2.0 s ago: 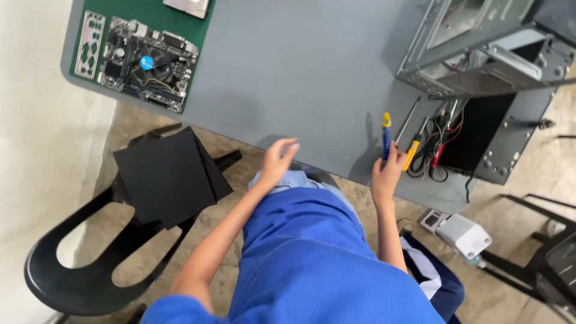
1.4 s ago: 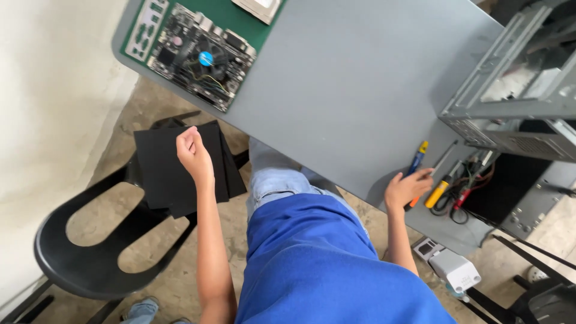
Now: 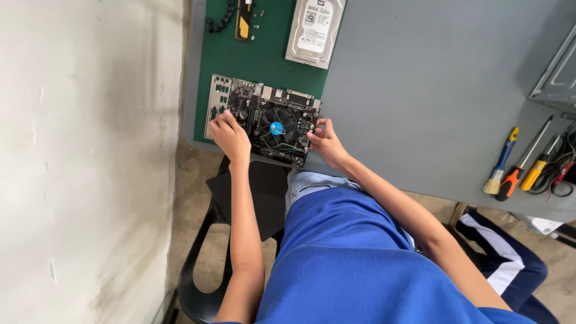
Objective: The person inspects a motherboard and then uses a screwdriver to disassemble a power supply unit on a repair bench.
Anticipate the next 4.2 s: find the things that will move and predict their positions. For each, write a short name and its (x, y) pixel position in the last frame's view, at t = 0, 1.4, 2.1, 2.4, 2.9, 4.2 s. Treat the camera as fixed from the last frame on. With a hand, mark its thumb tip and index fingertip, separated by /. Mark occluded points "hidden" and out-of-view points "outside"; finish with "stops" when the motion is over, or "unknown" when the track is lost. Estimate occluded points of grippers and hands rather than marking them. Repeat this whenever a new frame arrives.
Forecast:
black motherboard: (272, 122) (408, 147) (406, 147) (403, 151) stops
black CPU cooler fan with blue label: (277, 128) (426, 149) (422, 152) (421, 158) stops
left hand: (225, 112)/(229, 118) (379, 141)/(371, 138) (382, 143)/(371, 140) (411, 136)/(424, 131) (418, 135)/(418, 136) (418, 138)/(419, 137)
right hand: (309, 133)/(315, 125) (441, 151)/(449, 143) (441, 154)/(451, 145) (452, 147)/(448, 140) (445, 143)/(444, 139) (456, 145)/(447, 145)

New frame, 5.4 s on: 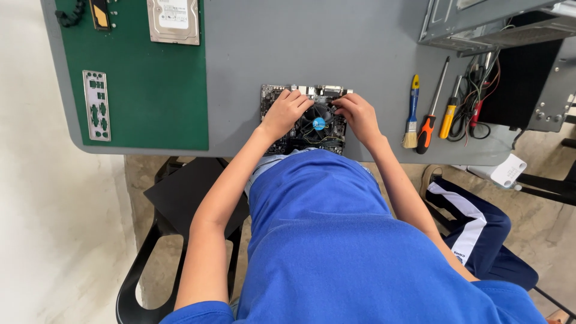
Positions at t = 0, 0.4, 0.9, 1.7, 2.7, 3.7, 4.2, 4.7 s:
left hand: (299, 106)/(306, 105) (301, 101)/(310, 99) (303, 149)/(295, 135) (302, 143)/(297, 138) (299, 142)/(296, 136) (304, 142)/(297, 140) (307, 150)/(294, 146) (301, 152)/(291, 126)
right hand: (334, 109)/(335, 104) (339, 104)/(329, 108) (326, 149)/(338, 140) (330, 146)/(337, 142) (330, 145)/(330, 115) (337, 137)/(309, 114) (320, 148)/(306, 107) (319, 147)/(312, 109)

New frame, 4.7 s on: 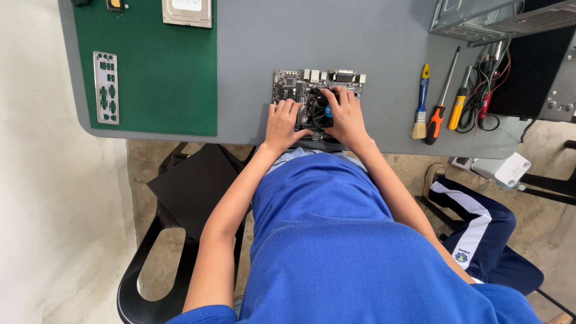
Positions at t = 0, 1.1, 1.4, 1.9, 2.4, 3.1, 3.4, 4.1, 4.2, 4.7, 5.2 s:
black CPU cooler fan with blue label: (328, 111) (328, 112) (328, 112) (329, 111) (328, 115) (329, 114) (329, 114) (330, 112) (330, 112) (340, 108) (373, 100)
left hand: (310, 134)/(301, 107) (315, 128)/(303, 121) (312, 127)/(305, 121) (313, 134)/(309, 118) (308, 130)/(307, 121) (308, 129)/(306, 122) (310, 129)/(304, 124) (307, 124)/(307, 118) (307, 125)/(306, 119) (310, 126)/(307, 110) (315, 132)/(310, 116)
right hand: (329, 131)/(323, 89) (324, 131)/(325, 90) (325, 132)/(325, 90) (325, 131)/(326, 90) (322, 136)/(328, 94) (322, 134)/(329, 93) (322, 134)/(330, 94) (322, 132)/(333, 87) (320, 131)/(332, 85) (322, 126)/(357, 78) (352, 114)/(398, 84)

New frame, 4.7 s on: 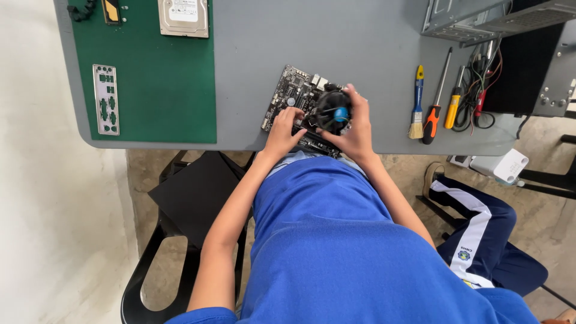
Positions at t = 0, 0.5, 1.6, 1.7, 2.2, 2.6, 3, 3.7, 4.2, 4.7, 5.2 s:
black CPU cooler fan with blue label: (335, 113) (367, 104) (316, 112) (317, 119) (319, 123) (318, 125) (319, 124) (320, 127) (322, 127) (319, 121) (282, 93)
left hand: (306, 132)/(302, 117) (311, 138)/(305, 122) (310, 100)/(316, 105) (310, 107)/(316, 113) (316, 114)/(319, 118) (317, 116)/(319, 119) (318, 115)/(320, 118) (320, 117)/(321, 121) (323, 118)/(324, 120) (320, 111)/(324, 117) (268, 79)/(284, 77)
right hand: (318, 131)/(350, 85) (347, 119)/(390, 89) (327, 141)/(332, 142) (329, 144)/(329, 143) (329, 143)/(328, 142) (332, 145)/(329, 145) (329, 147)/(330, 147) (330, 150)/(329, 149) (328, 150)/(332, 152) (328, 152)/(329, 149) (352, 114)/(350, 109)

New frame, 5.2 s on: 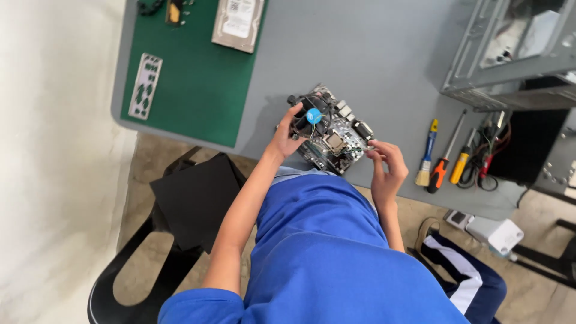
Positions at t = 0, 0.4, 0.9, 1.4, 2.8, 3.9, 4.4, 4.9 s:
black motherboard: (329, 131) (329, 131) (329, 131) (329, 131) (312, 134) (201, 111) (198, 109) (195, 106)
black CPU cooler fan with blue label: (311, 116) (235, 122) (180, 69) (182, 49) (175, 45) stops
left hand: (302, 102)/(315, 103) (225, 120)/(235, 120) (172, 71)/(176, 66) (175, 48)/(181, 61) (289, 146)/(287, 154) (199, 141)/(194, 142) (199, 138)/(192, 137) (198, 139)/(190, 140)
right hand: (373, 148)/(372, 142) (307, 156)/(305, 127) (303, 157)/(299, 141) (318, 153)/(316, 139) (346, 134)/(354, 128) (228, 89)/(231, 79) (224, 87)/(227, 75) (231, 97)/(227, 70)

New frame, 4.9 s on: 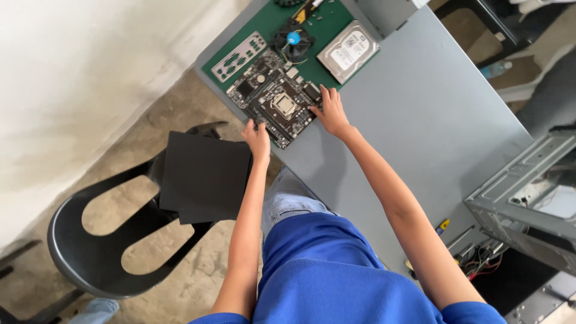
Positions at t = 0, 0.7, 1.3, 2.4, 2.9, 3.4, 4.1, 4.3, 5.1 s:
gray power supply unit with cables: (392, 13) (392, 13) (422, 36) (413, 167) (401, 192) (397, 194) (401, 197) stops
left hand: (263, 126)/(252, 121) (248, 140)/(233, 141) (228, 169)/(217, 171) (393, 151)/(381, 144) (384, 185)/(383, 169) (376, 182)/(377, 173) (372, 194)/(378, 191) (372, 196)/(370, 194) (368, 202)/(368, 192)
right hand: (310, 108)/(321, 87) (383, 3)/outside (412, 59)/(455, 31) (397, 193)/(444, 175) (374, 215)/(406, 210) (378, 216)/(414, 215) (396, 230)/(399, 228) (396, 228)/(396, 231) (389, 230)/(392, 235)

